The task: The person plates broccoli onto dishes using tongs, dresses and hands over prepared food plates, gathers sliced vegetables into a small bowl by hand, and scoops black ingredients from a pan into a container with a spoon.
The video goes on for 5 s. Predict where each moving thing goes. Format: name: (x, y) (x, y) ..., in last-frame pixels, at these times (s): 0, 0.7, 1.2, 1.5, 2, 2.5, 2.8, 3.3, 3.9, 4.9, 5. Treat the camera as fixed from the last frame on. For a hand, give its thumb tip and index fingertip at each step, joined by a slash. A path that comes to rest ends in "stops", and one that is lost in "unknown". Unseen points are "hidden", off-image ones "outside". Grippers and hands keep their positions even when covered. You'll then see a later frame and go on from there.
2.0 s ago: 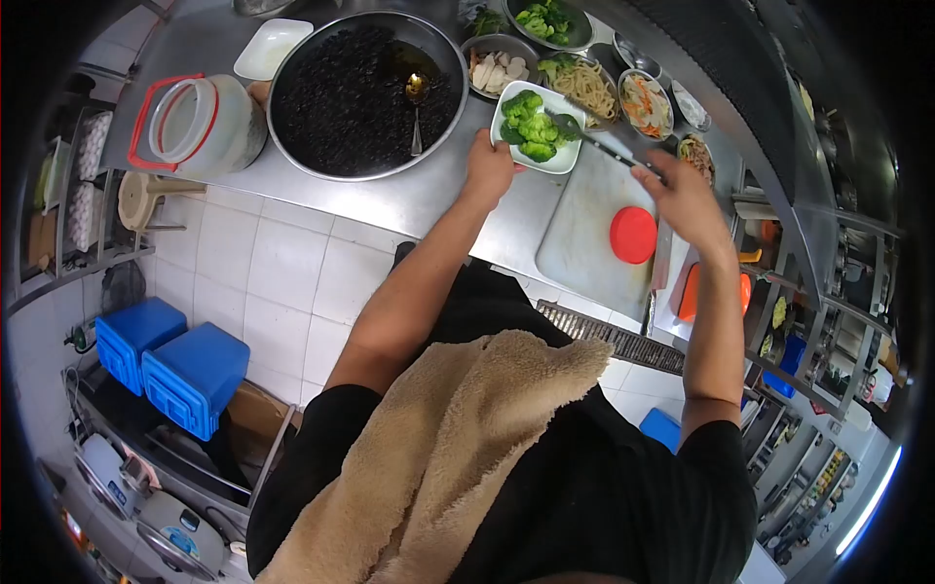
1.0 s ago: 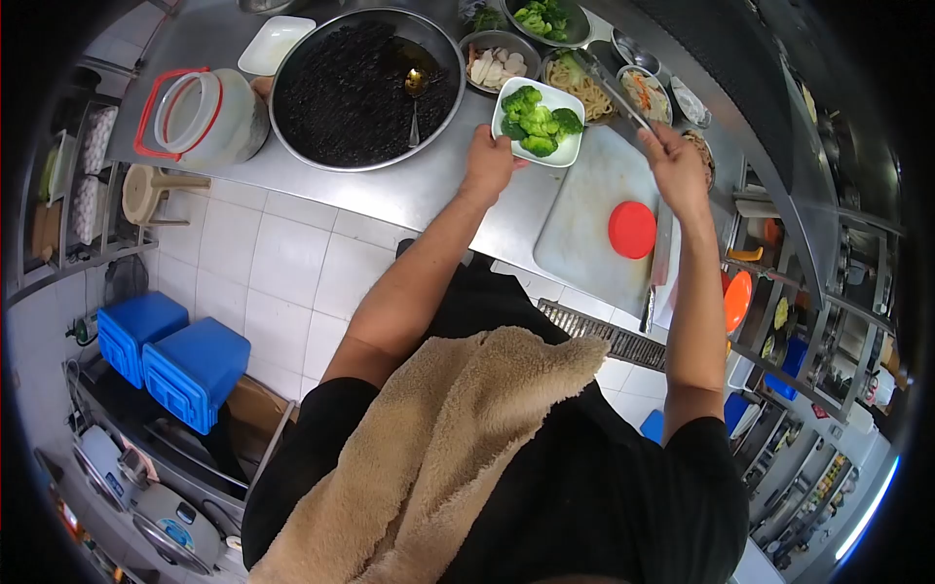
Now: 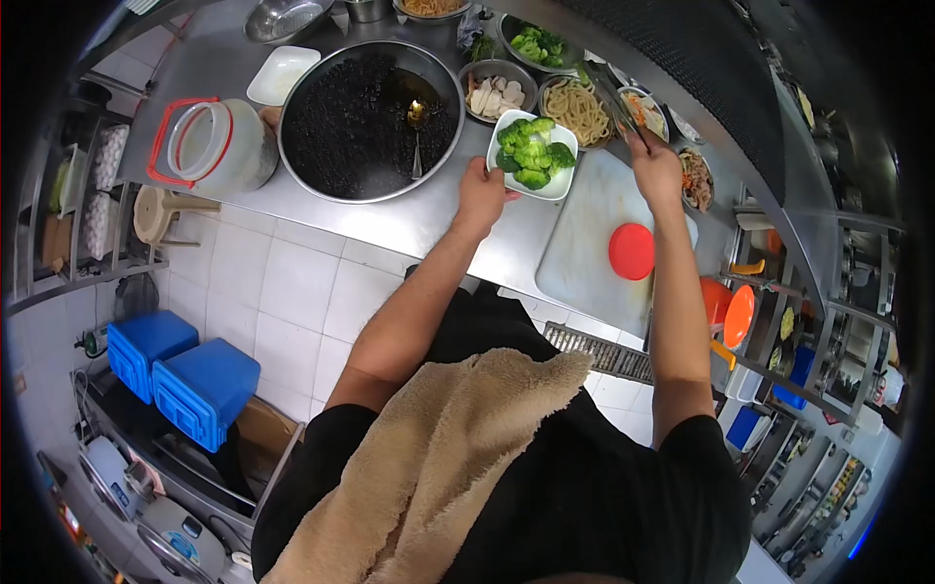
white square dish of broccoli, later topped with meat: (532, 155) (573, 173) (661, 218) (682, 226) (688, 234) (741, 203) (716, 171) (719, 173) stops
metal tongs: (617, 105) (673, 178) (730, 288) (736, 291) (732, 290) (740, 345) (720, 353) (722, 309) (560, 172) hidden hidden
left hand: (498, 167)/(502, 165) (540, 174)/(544, 174) (658, 215)/(653, 212) (684, 223)/(679, 218) (691, 231)/(688, 227) (749, 214)/(737, 204) (721, 179)/(711, 161) (727, 191)/(715, 182) unknown
right hand: (632, 134)/(634, 132) (670, 218)/(673, 208) (731, 309)/(734, 302) (734, 319)/(739, 306) (732, 315)/(724, 316) (735, 378)/(728, 371) (716, 387)/(710, 380) (717, 341)/(707, 337) (572, 196)/(560, 194) (570, 57)/(582, 50) (562, 57)/(576, 51)

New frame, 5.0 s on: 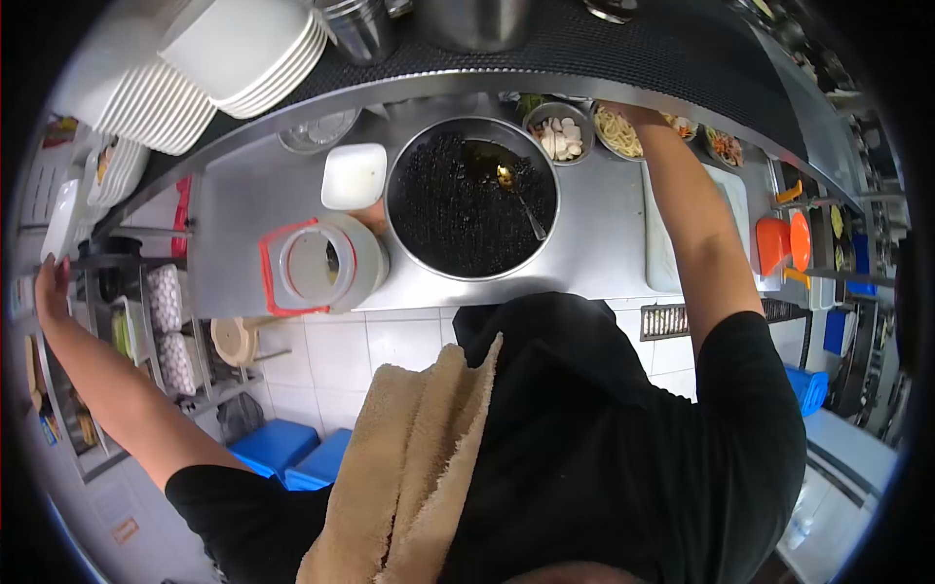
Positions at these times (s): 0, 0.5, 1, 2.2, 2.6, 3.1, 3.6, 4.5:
metal tongs: hidden (594, 94) (632, 90) (638, 223) (637, 230) (628, 226) (637, 114) (637, 87)
white square dish: (60, 220) (171, 404) (617, 248) (601, 204) stops
left hand: (50, 251)/(57, 251) (177, 455)/(171, 438) (596, 272)/(576, 260) (588, 228)/(575, 226) stops
right hand: (599, 86)/(605, 75) (608, 101)/(608, 109) (643, 97)/(640, 102) (666, 241)/(665, 232) (659, 244)/(660, 238) (658, 242)/(654, 229) (660, 129)/(659, 123) (658, 99)/(654, 89)

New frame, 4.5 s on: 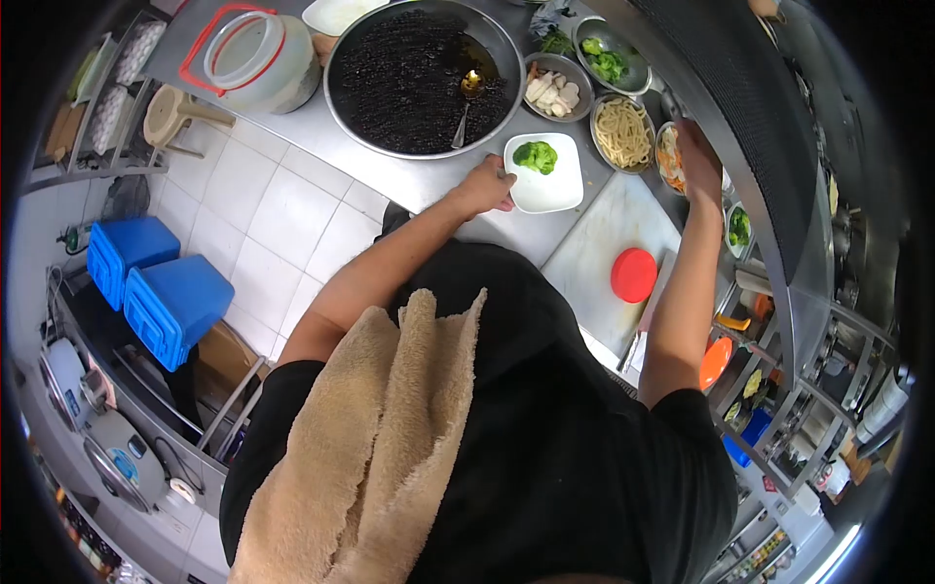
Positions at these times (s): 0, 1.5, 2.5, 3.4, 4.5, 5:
metal tongs: (666, 102) (635, 135) (629, 76) (631, 111) (560, 182) (584, 172)
broccoli floret: hidden (590, 105) (524, 160) (524, 160) hidden hidden
broccoli floret: hidden hidden hidden (600, 63) (529, 181) (529, 181)
left hand: (514, 179)/(507, 170) (510, 166)/(506, 152) (513, 180)/(509, 189) (501, 163)/(501, 168) stops
right hand: (677, 125)/(681, 118) (656, 178)/(658, 172) (644, 82)/(655, 87) (648, 134)/(643, 140) (580, 205)/(588, 210) (612, 204)/(603, 207)

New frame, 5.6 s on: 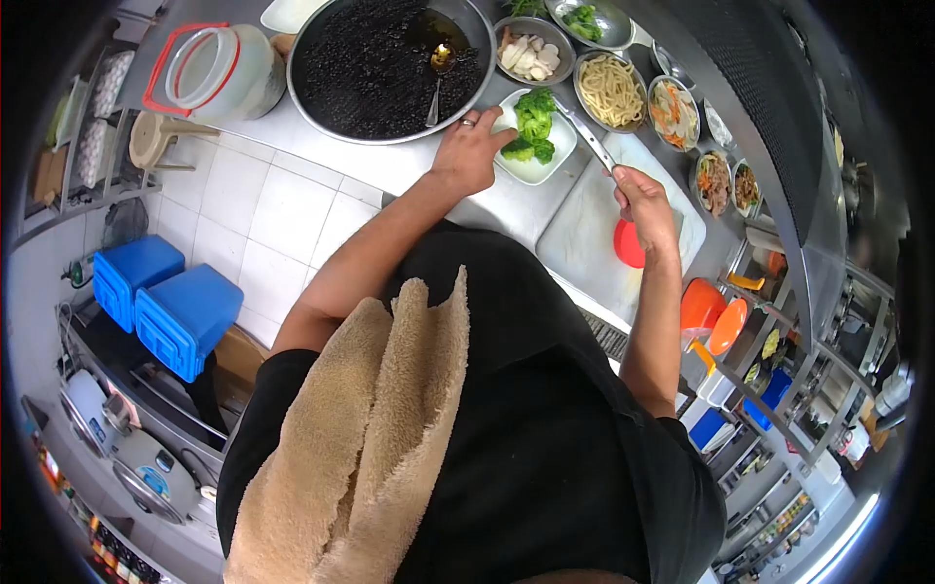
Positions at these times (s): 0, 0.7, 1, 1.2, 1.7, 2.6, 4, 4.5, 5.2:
metal tongs: (587, 137) (589, 139) (579, 139) (560, 139) (571, 134) (585, 130) (571, 156) (585, 166) (610, 49)
clear plastic jar with red handle: (222, 73) (222, 73) (222, 73) (222, 73) (222, 73) (209, 46) (210, 55) stops
left hand: (485, 156)/(512, 137) (488, 150)/(501, 136) (440, 211)/(433, 205) (430, 205)/(420, 206) (264, 248)/(261, 255) (277, 77)/(272, 51) (306, 182)/(291, 174) (316, 189)/(302, 181) (318, 216)/(305, 208)
right hand: (618, 171)/(607, 175) (617, 173)/(604, 176) (609, 173)/(599, 177) (595, 169)/(588, 171) (609, 162)/(606, 157) (607, 172)/(603, 174) (589, 193)/(597, 185) (596, 192)/(609, 186) (625, 67)/(623, 73)

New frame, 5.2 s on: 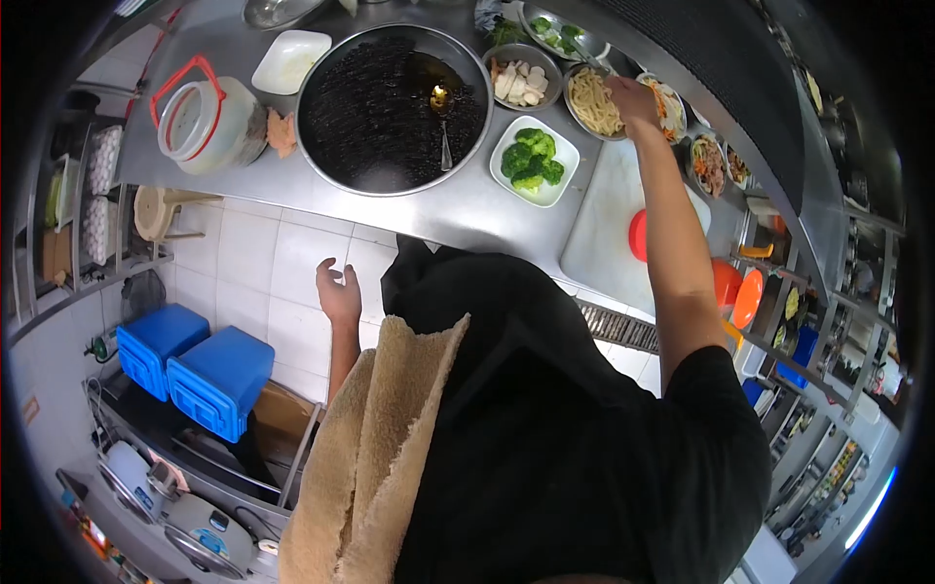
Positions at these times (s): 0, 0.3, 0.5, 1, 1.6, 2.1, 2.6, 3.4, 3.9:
metal tongs: (590, 60) (619, 110) (584, 178) (596, 210) (600, 54) (600, 77) (565, 174) (598, 66) (576, 195)
broccoli floret: (568, 36) (589, 68) (555, 143) (565, 156) (565, 156) (565, 156) (565, 156) (565, 156) hidden
left hand: (348, 268)/(334, 262) (353, 248)/(339, 241) (358, 247)/(344, 239) (364, 248)/(349, 240) (359, 258)/(345, 251) (350, 282)/(336, 279) (352, 256)/(337, 249) (418, 257)/(418, 257) (502, 176)/(502, 175)
right hand: (608, 75)/(606, 80) (646, 143)/(636, 144) (611, 206)/(601, 213) (624, 234)/(628, 243) (617, 71)/(625, 68) (631, 103)/(632, 107) (592, 202)/(590, 206) (626, 96)/(628, 100) (599, 229)/(602, 224)

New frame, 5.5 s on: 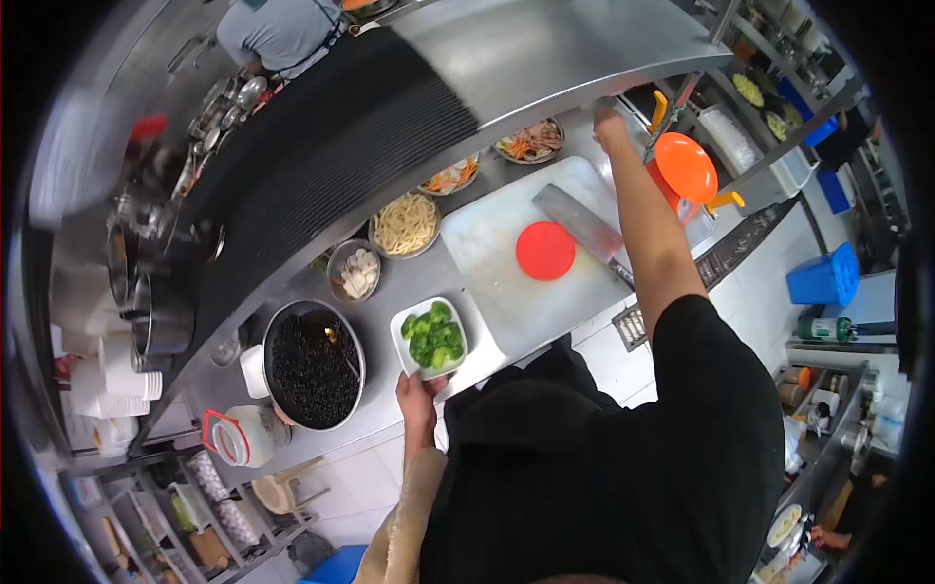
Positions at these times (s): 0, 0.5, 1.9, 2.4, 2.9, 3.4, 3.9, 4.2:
white square dish of broccoli, later topped with meat: hidden hidden (736, 519) (717, 579) (717, 578) (717, 578) (711, 582) (711, 583)
white square dish: (430, 339) (436, 367) (444, 371) hidden hidden hidden hidden hidden
left hand: (416, 372)/(422, 362) (430, 408)/(436, 401) (532, 387)/(525, 383) (719, 451)/(717, 435) (747, 563)/(747, 556) (734, 573)/(730, 570) stops
right hand: (589, 117)/(593, 119) (564, 92)/(565, 96) (722, 537)/(719, 531) outside/(699, 582) outside outside outside outside

